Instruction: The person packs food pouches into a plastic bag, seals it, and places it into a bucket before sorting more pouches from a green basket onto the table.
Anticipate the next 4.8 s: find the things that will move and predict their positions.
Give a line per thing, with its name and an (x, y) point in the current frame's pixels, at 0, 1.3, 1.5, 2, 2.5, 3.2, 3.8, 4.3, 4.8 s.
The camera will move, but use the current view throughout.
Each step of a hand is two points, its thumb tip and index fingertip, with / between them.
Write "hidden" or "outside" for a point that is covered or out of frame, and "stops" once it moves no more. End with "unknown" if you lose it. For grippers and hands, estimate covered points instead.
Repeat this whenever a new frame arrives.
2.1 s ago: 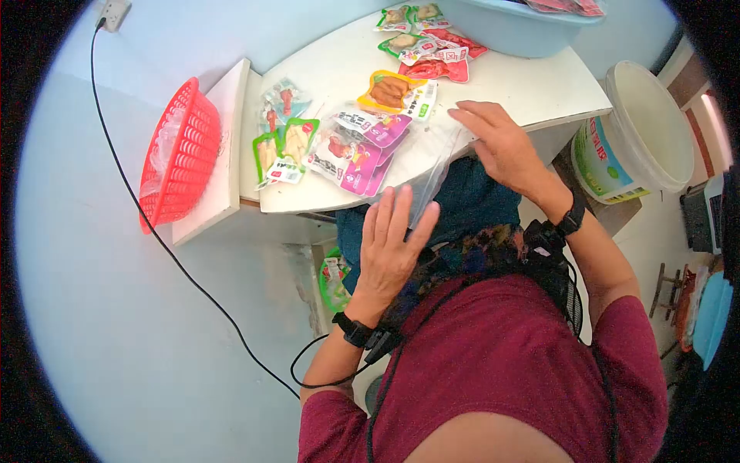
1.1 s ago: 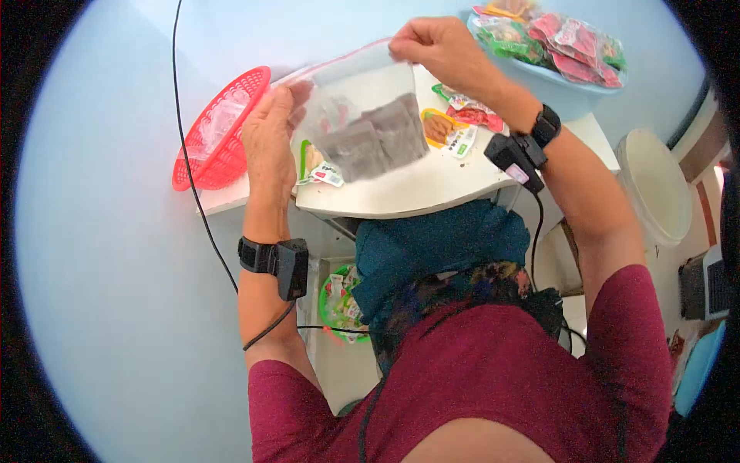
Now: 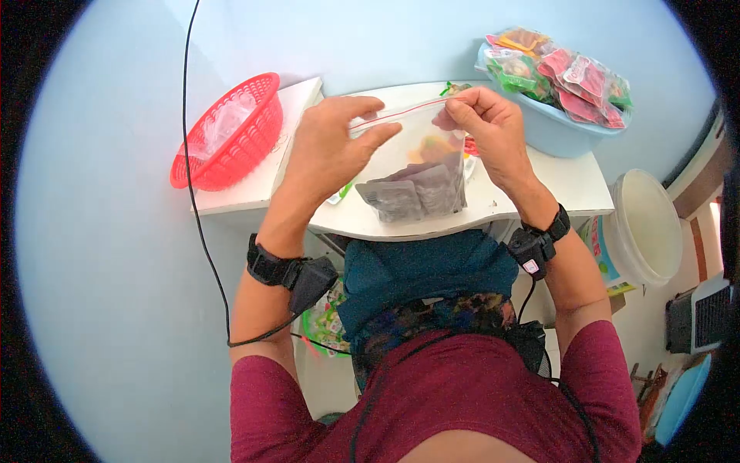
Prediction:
clear zip bag of purple and white pouches: (412, 171) (420, 178) (423, 182) (422, 181) (430, 191) (428, 200) (413, 204) (415, 212) (407, 186)
left hand: (386, 126)/(375, 105) (405, 123)/(397, 129) (411, 128)/(400, 133) (339, 148)/(331, 147) (405, 151)/(398, 137) (396, 173)/(388, 170) (403, 169)/(397, 180) (409, 194)/(409, 200) (351, 177)/(375, 174)
right hand: (451, 102)/(446, 109) (445, 117)/(440, 121) (433, 125)/(428, 126) (446, 123)/(440, 126) (437, 137)/(431, 142) (447, 191)/(440, 170) (446, 233)/(441, 214) (442, 225)/(432, 175) (428, 198)/(427, 182)

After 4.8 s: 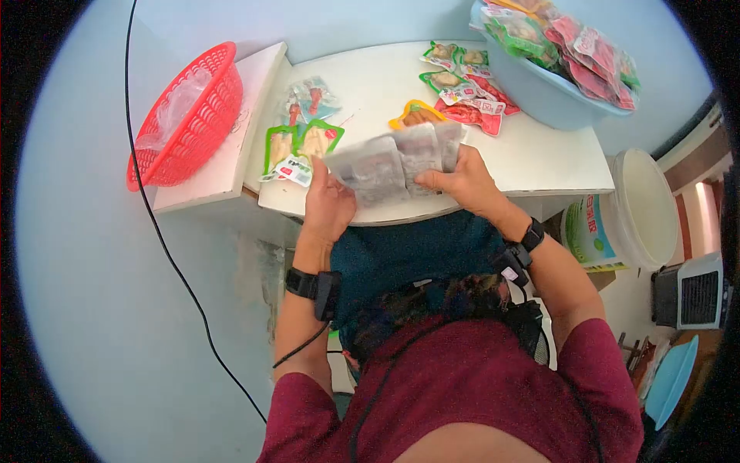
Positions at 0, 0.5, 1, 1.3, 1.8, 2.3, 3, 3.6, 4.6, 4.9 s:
clear zip bag of purple and white pouches: (393, 164) (442, 202) (525, 252) (600, 220) (660, 199) (623, 213) (609, 214) (607, 205) hidden hidden
left hand: (325, 157)/(353, 150) (417, 226)/(410, 187) (504, 261)/(509, 232) (553, 222)/(549, 202) (549, 205)/(545, 197) (547, 206)/(543, 197) (547, 202)/(543, 195) stops
right hand: (420, 179)/(417, 159) (482, 207)/(463, 187) (546, 260)/(524, 244) (621, 229)/(607, 216) (665, 199)/(666, 193) (632, 211)/(629, 210) (613, 217)/(610, 216) (603, 221)/(604, 221) (625, 203)/(630, 210) (646, 160)/(653, 177)

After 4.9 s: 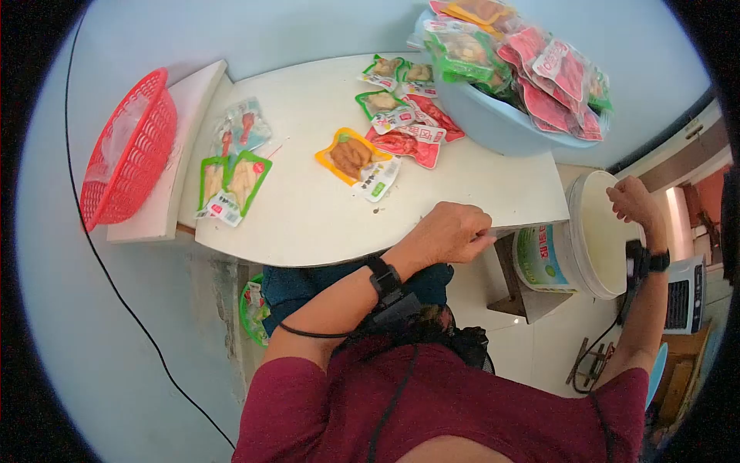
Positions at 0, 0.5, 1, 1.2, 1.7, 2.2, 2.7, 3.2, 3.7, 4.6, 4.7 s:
green-edged pouch of pale strips: (212, 185) (212, 185) (213, 180) (218, 175) (246, 164) (298, 150) stops
green-edged pouch of pale strips: (242, 184) (242, 184) (242, 183) (250, 178) (286, 169) (340, 178) (332, 181) stops
clear bag of light blue pouches: (239, 128) (239, 128) (239, 128) (241, 129) (251, 121) (259, 126) stops
yellow snack pouch: (357, 163) (357, 163) (357, 163) (357, 163) (357, 163) (377, 165) stops
left hand: (488, 240)/(476, 234) (329, 215)/(325, 213) (219, 207)/(202, 193) (231, 194)/(212, 182) (274, 189)/(252, 170) (325, 189)/(306, 165) (169, 138)/(159, 112) (117, 157)/(109, 148) (124, 149)/(119, 120) (78, 110)/(75, 104) (65, 127)/(65, 119)
right hand: (609, 191)/(616, 208) (456, 185)/(454, 152) (394, 175)/(397, 135) (393, 176)/(398, 136) (394, 177)/(401, 144) (394, 175)/(404, 145) (397, 174)/(407, 148) (399, 172)/(410, 147) (397, 174)/(404, 144) (402, 172)/(414, 150) (403, 172)/(414, 149)

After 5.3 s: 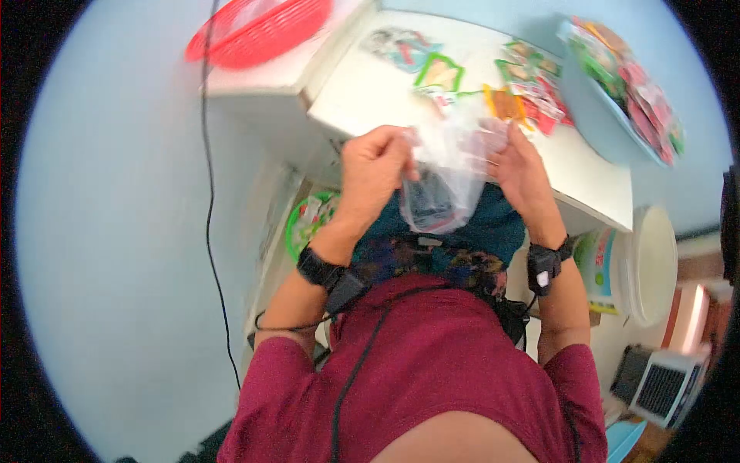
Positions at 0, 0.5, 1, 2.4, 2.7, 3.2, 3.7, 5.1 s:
clear zip bag: (447, 168) (418, 192) (431, 227) (470, 224) (465, 227) (458, 231) (457, 221) (475, 181)
left hand: (409, 135)/(419, 144) (356, 169)/(368, 177) (393, 193)/(401, 194) (422, 184)/(427, 190) (424, 191)/(427, 200) (423, 200)/(426, 203) (409, 190)/(414, 178) (307, 211)/(311, 213)
right hand: (508, 126)/(486, 122) (508, 152)/(496, 153) (495, 174)/(491, 183) (525, 194)/(515, 191) (522, 191)/(517, 192) (515, 195)/(514, 194) (528, 177)/(522, 177) (509, 132)/(514, 131)

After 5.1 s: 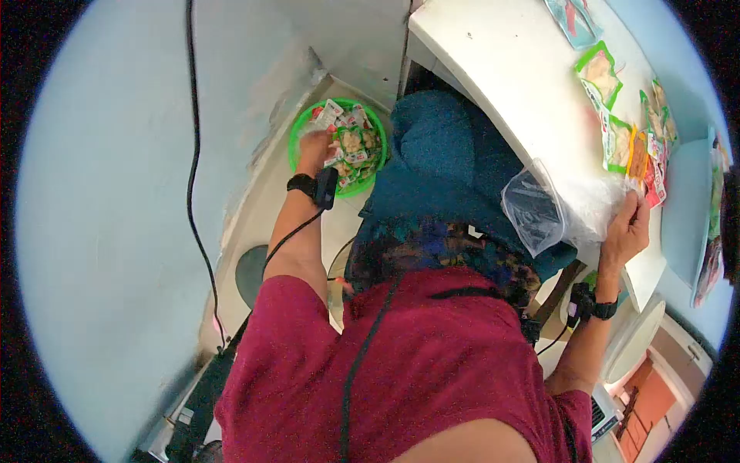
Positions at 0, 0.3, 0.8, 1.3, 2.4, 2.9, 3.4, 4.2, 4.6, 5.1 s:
clear zip bag: (567, 208) (563, 221) (567, 248) (564, 251) (579, 228) (642, 166) hidden (660, 179) (646, 193) (612, 210)
green pouch of pale chunks: hidden hidden hidden hidden (398, 132) (606, 142) (617, 172) (648, 217) stops
left hand: (329, 130)/(333, 133) (337, 158)/(329, 151) (352, 142)/(350, 124) (345, 147)/(343, 137) (329, 131)/(319, 132) (555, 78)/(544, 78) (606, 125)/(595, 123) (619, 153)/(607, 121) (570, 150)/(558, 134) (538, 129)/(534, 118)
right hand: (630, 195)/(630, 192) (632, 198)/(631, 197) (631, 207)/(628, 206) (632, 209)/(630, 205) (626, 174)/(626, 173) (703, 157)/(689, 145) unknown

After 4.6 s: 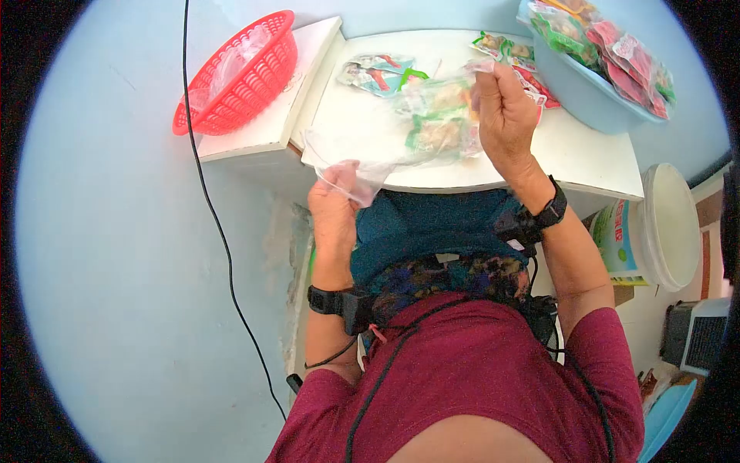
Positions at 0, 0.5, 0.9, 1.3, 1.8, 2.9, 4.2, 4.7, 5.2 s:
clear zip bag: (393, 137) (391, 165) (308, 150) (375, 133) (375, 132) (379, 151) (379, 138) (379, 144) (387, 146)
green pouch of pale chunks: (443, 137) (443, 137) (443, 137) (444, 134) (479, 147) (369, 150) (365, 142) stops
left hand: (352, 165)/(356, 163) (327, 173)/(331, 170) (257, 168)/(262, 163) (365, 135)/(361, 124) (405, 146)/(401, 130) (438, 149)/(435, 137) (423, 141)/(418, 131) (430, 164)/(418, 138) (419, 174)/(414, 163)
right hand: (474, 74)/(472, 70) (457, 81)/(451, 86) (473, 116)/(484, 117) (460, 140)/(478, 122) (504, 145)/(505, 139) (422, 152)/(412, 142) (507, 87)/(509, 91) (489, 83)/(515, 77) (495, 78)/(511, 68)

